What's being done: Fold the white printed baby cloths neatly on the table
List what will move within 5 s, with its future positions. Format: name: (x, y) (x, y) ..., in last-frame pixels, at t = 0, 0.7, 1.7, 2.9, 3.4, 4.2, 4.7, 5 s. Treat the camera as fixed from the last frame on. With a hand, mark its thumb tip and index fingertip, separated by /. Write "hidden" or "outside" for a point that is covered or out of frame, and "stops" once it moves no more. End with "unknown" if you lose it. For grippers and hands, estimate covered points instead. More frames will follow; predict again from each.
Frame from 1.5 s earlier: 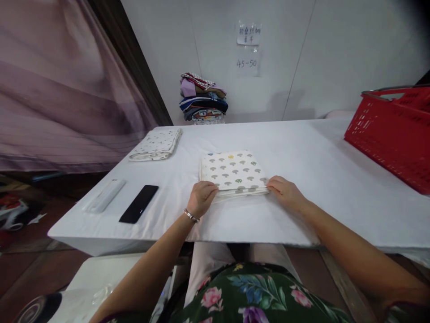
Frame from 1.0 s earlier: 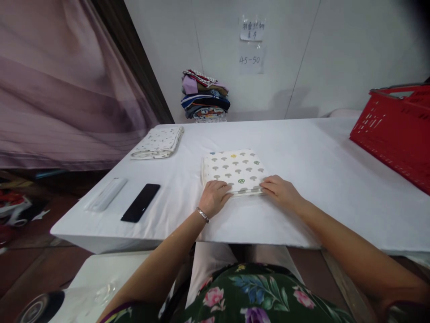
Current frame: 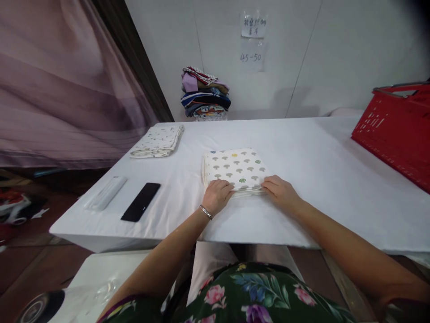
white mushroom-print baby cloth: (235, 170) (235, 170) (234, 172) (238, 174) (248, 178) (244, 176) stops
left hand: (234, 191)/(234, 189) (230, 193)/(233, 193) (250, 211)/(246, 189) unknown
right hand: (265, 188)/(260, 189) (263, 189)/(258, 192) (241, 190)/(239, 177) (259, 164)/(263, 158) (264, 165)/(269, 157) (220, 174)/(220, 175) (220, 175)/(220, 175) (217, 174)/(217, 174)

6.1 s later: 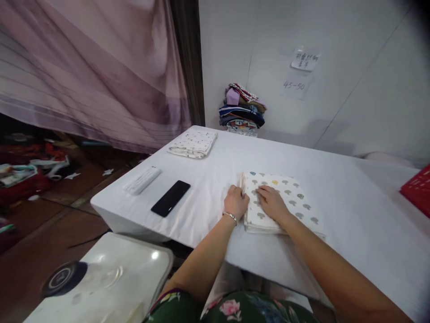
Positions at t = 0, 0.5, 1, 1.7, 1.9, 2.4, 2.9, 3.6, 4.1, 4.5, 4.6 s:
left hand: (244, 195)/(244, 197) (246, 191)/(244, 197) (243, 186)/(242, 189) (241, 186)/(241, 197) (247, 193)/(242, 204) (246, 203)/(241, 208) (245, 204)/(239, 202) (252, 200)/(245, 201) (246, 206)/(241, 195) (240, 220)/(256, 210) (241, 220)/(257, 210)
right hand: (261, 195)/(255, 191) (265, 196)/(262, 189) (265, 196)/(261, 188) (258, 214)/(252, 205) (253, 219)/(249, 208) (258, 225)/(254, 212) (276, 230)/(274, 213) (302, 202)/(305, 198) (309, 207)/(310, 202) (319, 232)/(311, 213) (318, 232)/(309, 215)

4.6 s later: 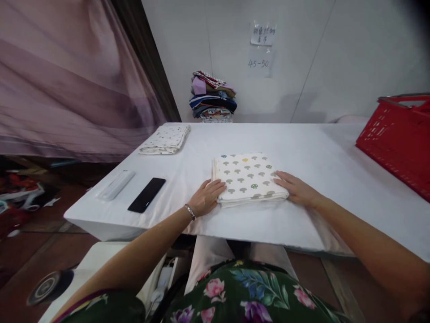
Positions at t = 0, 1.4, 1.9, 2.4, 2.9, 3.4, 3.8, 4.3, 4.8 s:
white mushroom-print baby cloth: (247, 178) (251, 172) (274, 191) (254, 194) stops
left hand: (214, 200)/(227, 188) (220, 189)/(228, 179) (218, 158)/(223, 159) (220, 173)/(220, 173) (234, 169)/(231, 169) (231, 169)/(229, 169) (238, 185)/(237, 174) (218, 194)/(218, 200) (218, 197)/(220, 203)
right hand: (283, 194)/(274, 181) (283, 180)/(279, 167) (295, 140)/(287, 149) (265, 164)/(268, 168) (253, 167)/(250, 162) (253, 165)/(251, 162) (257, 184)/(256, 172) (236, 193)/(235, 196) (226, 198)/(226, 201)

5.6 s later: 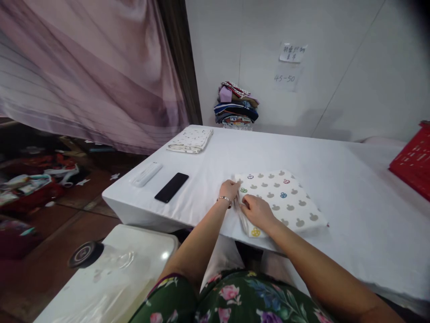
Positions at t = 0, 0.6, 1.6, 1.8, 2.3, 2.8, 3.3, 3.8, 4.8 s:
left hand: (239, 183)/(237, 187) (240, 179)/(237, 181) (257, 192)/(254, 182) stops
right hand: (242, 205)/(244, 206) (241, 226)/(240, 221) (317, 226)/(319, 208) (317, 219)/(316, 204) (322, 219)/(315, 209) (307, 212)/(308, 193) (285, 191)/(286, 176) (275, 183)/(276, 174) (299, 195)/(300, 197)

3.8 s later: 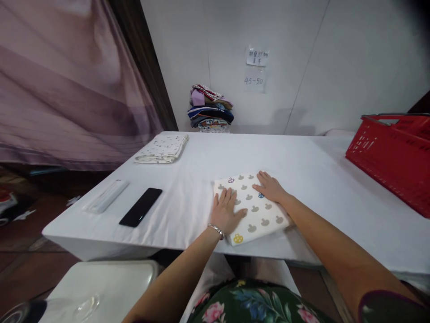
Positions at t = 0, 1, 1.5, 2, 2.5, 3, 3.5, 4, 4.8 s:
white mushroom-print baby cloth: (251, 205) (256, 206) (257, 206) (256, 205) (256, 204) (267, 134) (252, 193) stops
left hand: (245, 210)/(237, 193) (224, 193)/(223, 200) (228, 195)/(225, 196) (225, 186)/(227, 192) (228, 182)/(231, 185) (224, 149)/(223, 133) (220, 211)/(228, 210) (227, 216)/(236, 211) (232, 216)/(236, 211)
right hand: (254, 186)/(255, 175) (277, 194)/(279, 196) (277, 192)/(276, 194) (266, 176)/(267, 178) (265, 171)/(264, 172) (297, 141)/(302, 126) (289, 211)/(283, 206) (297, 211)/(292, 205) (292, 216)/(290, 204)

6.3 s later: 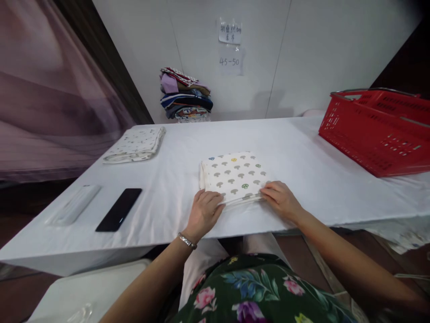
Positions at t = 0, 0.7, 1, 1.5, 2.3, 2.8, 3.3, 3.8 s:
left hand: (222, 205)/(225, 199) (228, 204)/(229, 204) (231, 186)/(232, 183) (214, 172)/(212, 166) (207, 166)/(203, 163) (211, 161)/(206, 164) unknown
right hand: (265, 195)/(259, 192) (259, 199)/(254, 198) (241, 189)/(235, 182) (234, 182)/(231, 171) (242, 159)/(243, 154) (246, 152)/(250, 151) (251, 149)/(250, 138) (263, 161)/(255, 145)

